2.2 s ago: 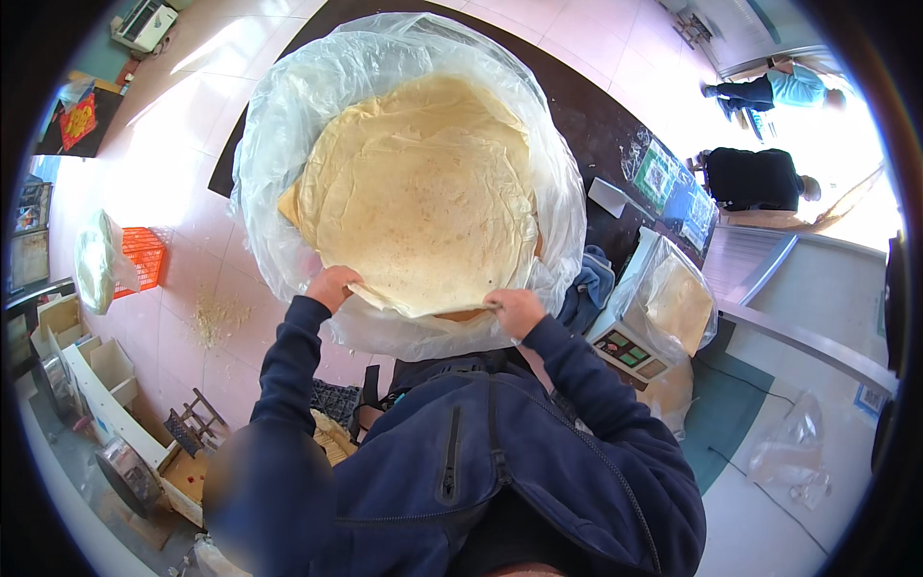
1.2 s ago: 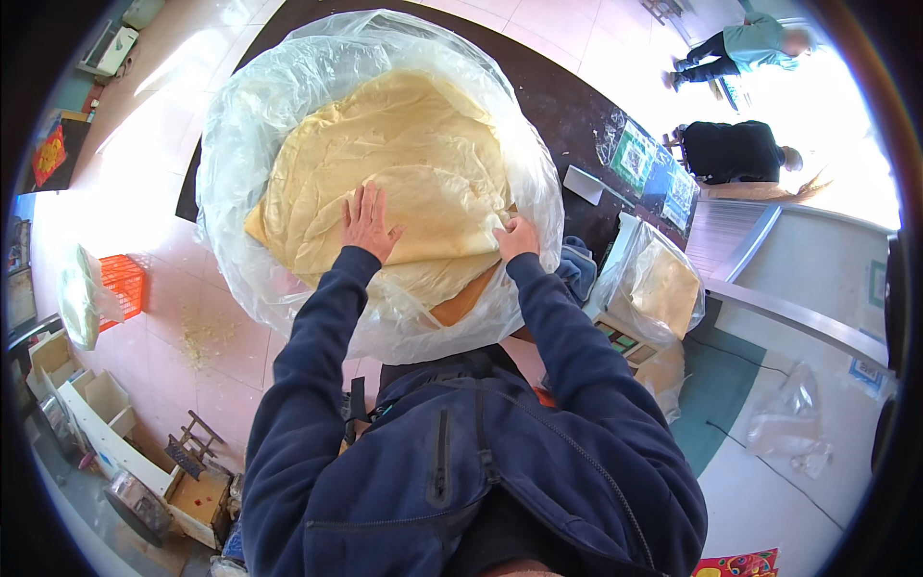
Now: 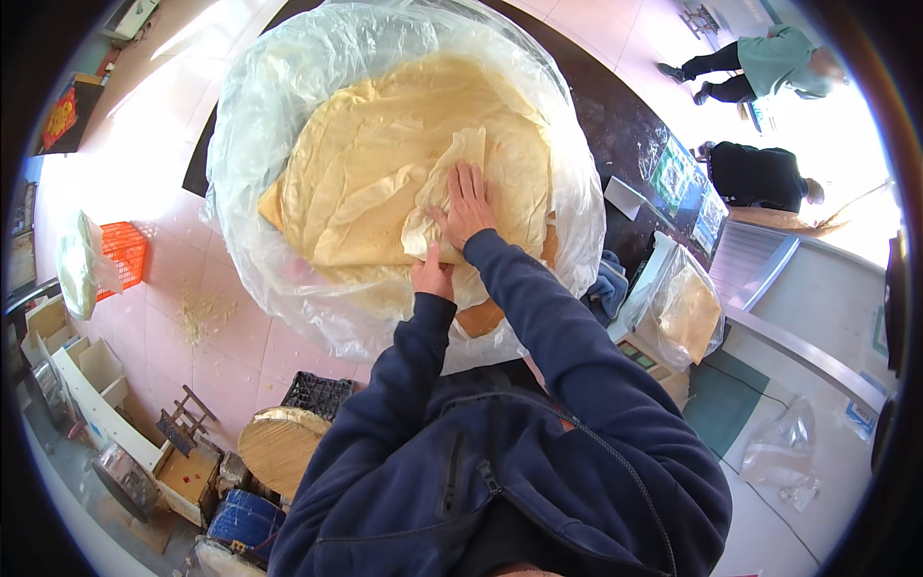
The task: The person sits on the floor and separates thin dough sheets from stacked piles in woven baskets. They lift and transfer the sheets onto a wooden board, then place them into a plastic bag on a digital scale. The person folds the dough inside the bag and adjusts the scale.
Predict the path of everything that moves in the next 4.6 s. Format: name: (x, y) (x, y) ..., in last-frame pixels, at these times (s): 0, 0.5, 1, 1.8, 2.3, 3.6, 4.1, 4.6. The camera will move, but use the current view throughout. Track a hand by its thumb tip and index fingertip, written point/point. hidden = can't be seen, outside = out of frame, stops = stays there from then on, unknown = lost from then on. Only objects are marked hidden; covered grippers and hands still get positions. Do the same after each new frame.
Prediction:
thin pale yellow dough sheet: (418, 209) (404, 209) (434, 188) (402, 209) (428, 186) (439, 179) (703, 300) (669, 301)
left hand: (434, 246)/(435, 237) (332, 245)/(324, 250) (435, 256)/(438, 230) (290, 230)/(320, 201) (439, 241)/(424, 207) (424, 209)/(419, 208) (657, 255)/(657, 240) (659, 251)/(657, 237)
right hand: (432, 209)/(455, 169) (416, 234)/(432, 191) (443, 228)/(450, 218) (372, 229)/(387, 186) (436, 209)/(434, 207) (463, 233)/(456, 218) (729, 337)/(731, 320) (689, 328)/(686, 323)

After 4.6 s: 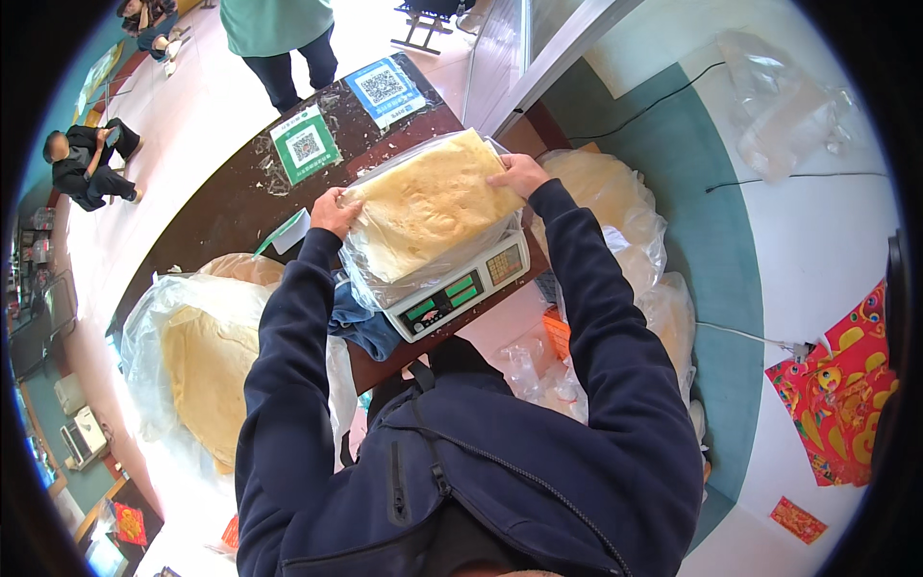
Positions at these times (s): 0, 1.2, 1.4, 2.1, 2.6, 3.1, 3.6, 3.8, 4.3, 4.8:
thin pale yellow dough sheet: (213, 375) (239, 386) (235, 384) (237, 375) (247, 355) (242, 362) (236, 372) (239, 370) (227, 384) (228, 380)
left hand: (358, 202)/(349, 194) (249, 424)/(242, 432) (241, 417)/(234, 424) (209, 390)/(200, 391) (204, 380)/(200, 383) (208, 389)/(205, 391) (216, 398)/(215, 399) (221, 402)/(218, 401) (241, 416)/(236, 418) (242, 413)/(244, 415)
right hand: (488, 180)/(486, 177) (324, 366)/(330, 359) (326, 365)/(331, 358) (333, 367)/(339, 363) (235, 388)/(236, 378) (251, 392)/(255, 386) (250, 405)/(255, 398) (262, 396)/(267, 390) (308, 402)/(308, 395) (312, 400)/(310, 393)

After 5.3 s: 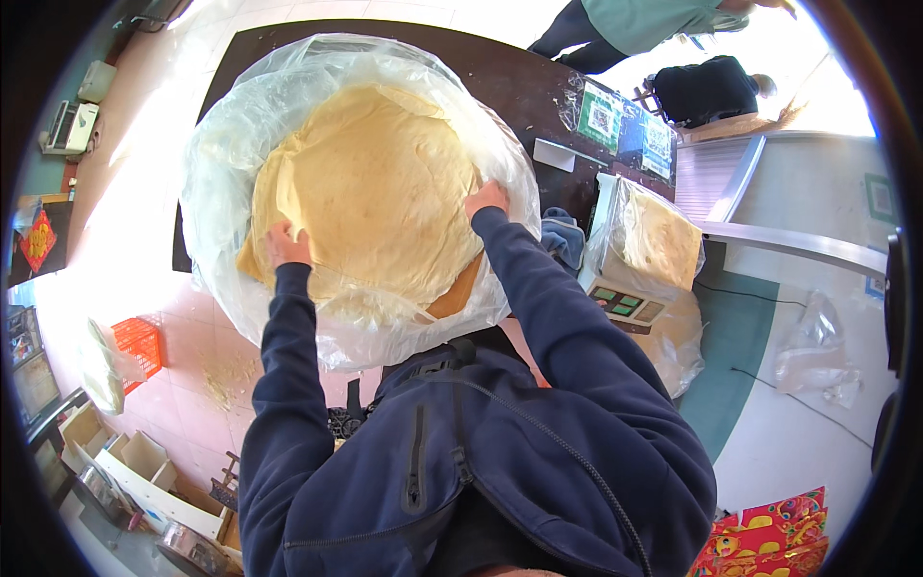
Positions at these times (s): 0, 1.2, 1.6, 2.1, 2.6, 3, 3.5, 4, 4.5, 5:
thin pale yellow dough sheet: (378, 195) (366, 183) (363, 180) (361, 183) (361, 188) (359, 195) (371, 199) (380, 187) (388, 151) (463, 171)
left hand: (300, 232)/(287, 224) (444, 162)/(428, 160) (420, 160)/(426, 158) (429, 171)/(424, 171) (455, 178)/(434, 168) (437, 184)/(434, 182) (311, 255)/(296, 260) (342, 232)/(334, 234) (382, 219)/(374, 214) (440, 276)/(418, 237)
right hand: (476, 197)/(486, 189) (442, 181)/(447, 163) (444, 166)/(455, 159) (456, 152)/(457, 153) (461, 147)/(452, 152) (470, 146)/(458, 151) (477, 155)/(479, 154) (386, 217)/(397, 194) (374, 172)/(380, 168) (517, 171)/(511, 167)

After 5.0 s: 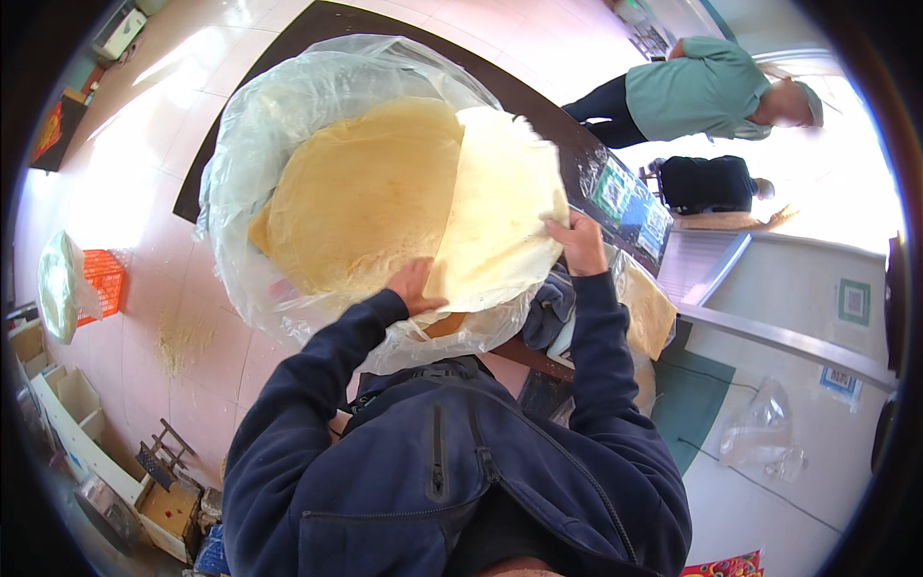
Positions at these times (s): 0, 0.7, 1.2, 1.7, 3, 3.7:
thin pale yellow dough sheet: (493, 209) (632, 193) (387, 205) (378, 193) (431, 199) (394, 230)
left hand: (441, 299)/(428, 257) (517, 253)/(515, 226) (364, 284)/(363, 287) (344, 293)/(317, 281) (275, 247)/(294, 232) (338, 221)/(335, 195)
right hand: (545, 223)/(540, 218) (727, 182)/(705, 148) (426, 219)/(435, 208) (433, 188)/(445, 190) (569, 234)/(570, 230) (465, 244)/(473, 242)

